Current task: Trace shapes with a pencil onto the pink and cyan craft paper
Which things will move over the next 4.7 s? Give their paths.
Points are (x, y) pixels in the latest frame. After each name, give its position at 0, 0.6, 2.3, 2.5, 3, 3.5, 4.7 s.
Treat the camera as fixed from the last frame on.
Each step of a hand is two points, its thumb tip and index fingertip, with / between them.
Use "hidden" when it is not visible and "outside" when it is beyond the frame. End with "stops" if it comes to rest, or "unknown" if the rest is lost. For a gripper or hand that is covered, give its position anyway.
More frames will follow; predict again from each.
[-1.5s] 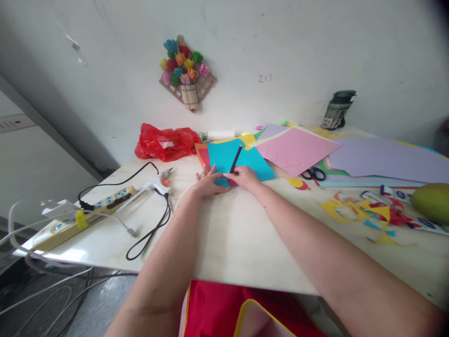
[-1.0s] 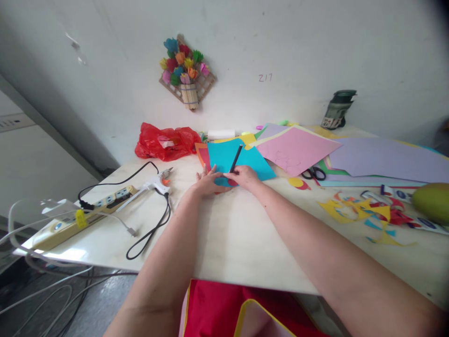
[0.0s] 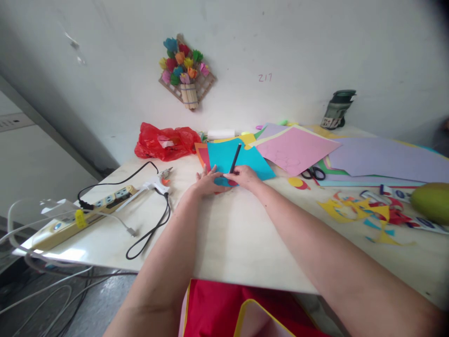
black pencil: (236, 158) (241, 156) (274, 149) (272, 149) (270, 150) (268, 150) (258, 149)
red paper circle: (232, 183) (232, 183) (245, 176) stops
right hand: (224, 175)/(229, 177) (226, 172)/(230, 175) (255, 154)/(254, 159) (254, 155)/(253, 161) (252, 156)/(251, 161) (250, 157)/(249, 164) (244, 162)/(246, 169)

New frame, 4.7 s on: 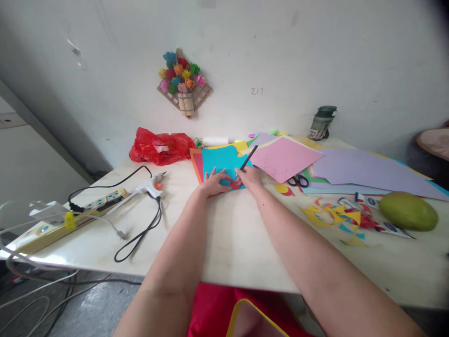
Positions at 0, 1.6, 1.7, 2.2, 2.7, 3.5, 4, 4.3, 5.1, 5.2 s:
black pencil: (248, 157) (256, 156) (254, 156) (254, 157) (250, 158) (242, 160) (240, 162) stops

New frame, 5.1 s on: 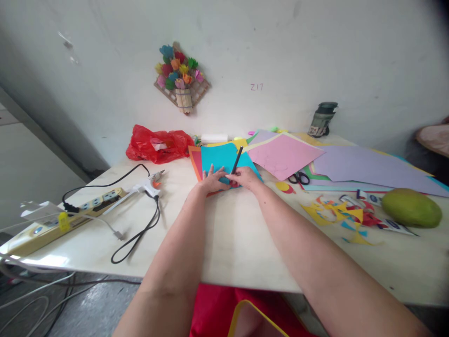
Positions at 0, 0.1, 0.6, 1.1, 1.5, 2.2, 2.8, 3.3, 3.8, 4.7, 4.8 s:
black pencil: (237, 160) (237, 160) (238, 160) (238, 160) (239, 160) (239, 160) (244, 157) (245, 157) (246, 156) (241, 157) (242, 157)
right hand: (226, 176)/(230, 179) (226, 176)/(230, 179) (226, 175)/(229, 177) (226, 175)/(229, 177) (227, 174)/(230, 177) (227, 174)/(230, 176) (234, 168)/(237, 170) (234, 167)/(237, 171) (234, 166)/(236, 170) (231, 169)/(233, 172) (231, 169)/(233, 172)

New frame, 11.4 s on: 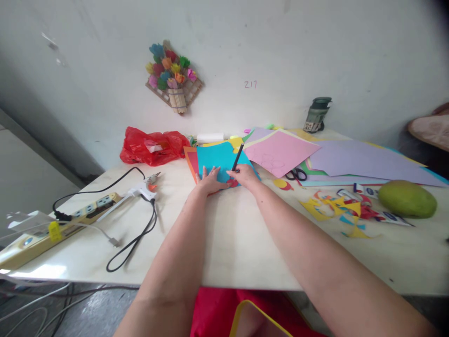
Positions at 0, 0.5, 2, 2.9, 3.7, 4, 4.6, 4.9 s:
black pencil: (237, 158) (239, 158) hidden (241, 156) (246, 154) (254, 155) (251, 158) (249, 159)

